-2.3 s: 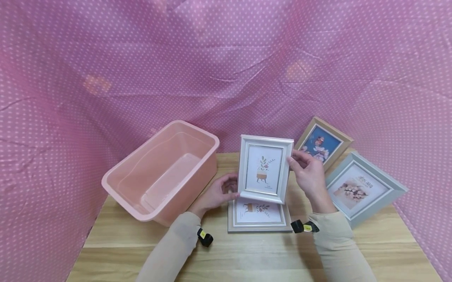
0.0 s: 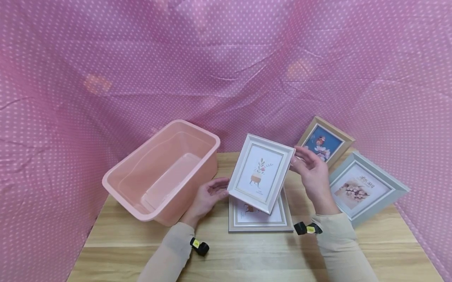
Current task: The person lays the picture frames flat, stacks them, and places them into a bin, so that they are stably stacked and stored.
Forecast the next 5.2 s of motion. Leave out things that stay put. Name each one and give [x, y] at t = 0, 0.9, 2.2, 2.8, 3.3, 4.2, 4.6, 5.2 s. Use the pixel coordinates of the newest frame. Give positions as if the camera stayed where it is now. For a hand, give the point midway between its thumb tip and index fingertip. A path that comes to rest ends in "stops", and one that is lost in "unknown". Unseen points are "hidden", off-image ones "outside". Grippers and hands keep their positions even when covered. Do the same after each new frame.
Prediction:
white picture frame with plant print: [260, 172] [259, 174] [255, 175] [253, 181] [254, 183] [259, 193] [259, 197] [260, 202]
left hand: [224, 187] [220, 187] [211, 175] [210, 173] [214, 174] [222, 176] [223, 179] [225, 182]
right hand: [288, 153] [290, 160] [287, 180] [286, 189] [285, 195] [287, 211] [286, 217] [285, 221]

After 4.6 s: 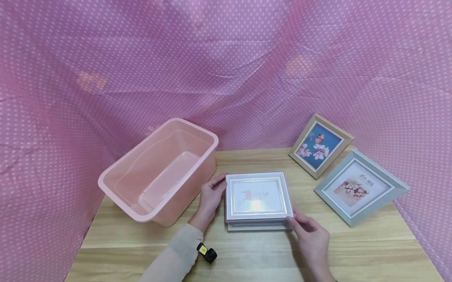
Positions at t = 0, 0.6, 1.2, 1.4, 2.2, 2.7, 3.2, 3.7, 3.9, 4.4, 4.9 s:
left hand: [222, 179] [224, 181] [224, 183] [224, 184] [224, 182] [222, 180] [220, 176] [228, 176] [233, 177] [248, 181] [262, 185]
right hand: [285, 216] [284, 220] [284, 221] [285, 220] [285, 216] [286, 215] [308, 205] [331, 199] [341, 199] [359, 198] [382, 202]

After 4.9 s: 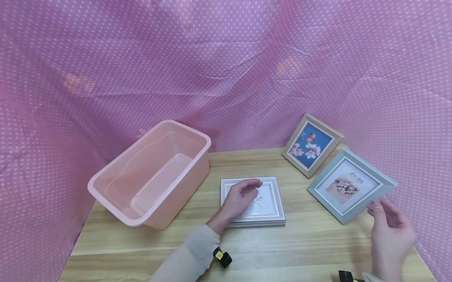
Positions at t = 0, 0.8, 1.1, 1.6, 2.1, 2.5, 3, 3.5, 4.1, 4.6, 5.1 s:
pale green picture frame with blossom print: [348, 185] [349, 185] [348, 185] [353, 187] [359, 188] [357, 188] [346, 187] [334, 185] [321, 183] [312, 181] [302, 182]
right hand: [372, 200] [369, 200] [368, 198] [372, 201] [380, 201] [380, 201] [370, 198] [359, 192] [345, 188] [336, 186] [326, 184]

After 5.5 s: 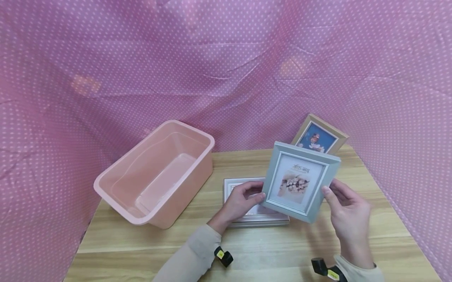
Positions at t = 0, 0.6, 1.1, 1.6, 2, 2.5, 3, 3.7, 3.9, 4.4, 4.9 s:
pale green picture frame with blossom print: [299, 182] [290, 183] [284, 184] [283, 185] [284, 184] [286, 184] [287, 183] [283, 182] [282, 183] [280, 185] [278, 185]
left hand: [260, 190] [253, 185] [249, 182] [249, 184] [249, 187] [249, 197] [248, 201] [243, 199] [242, 199] [239, 199] [235, 198]
right hand: [322, 182] [313, 182] [307, 183] [306, 183] [307, 183] [308, 183] [309, 183] [308, 179] [310, 178] [312, 176] [313, 174]

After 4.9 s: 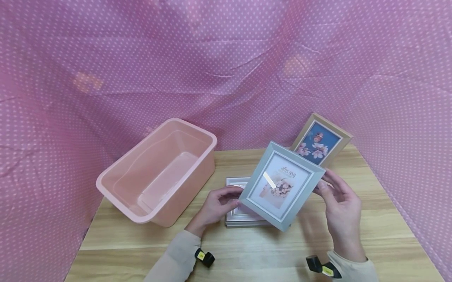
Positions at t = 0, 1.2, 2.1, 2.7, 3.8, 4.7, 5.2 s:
pale green picture frame with blossom print: [281, 185] [276, 188] [272, 189] [267, 189] [262, 189] [259, 190] [258, 193]
left hand: [237, 197] [231, 194] [226, 190] [221, 186] [218, 182] [218, 179] [221, 178]
right hand: [316, 175] [314, 183] [311, 189] [305, 193] [298, 202] [290, 210] [288, 215]

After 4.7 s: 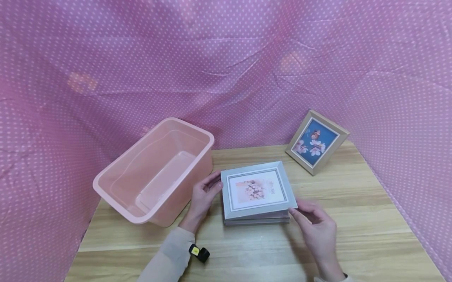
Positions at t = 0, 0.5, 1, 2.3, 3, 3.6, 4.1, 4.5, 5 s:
right hand: [289, 208] [287, 212] [284, 214] [282, 215] [283, 215] [284, 213] [289, 206] [293, 201] [299, 195]

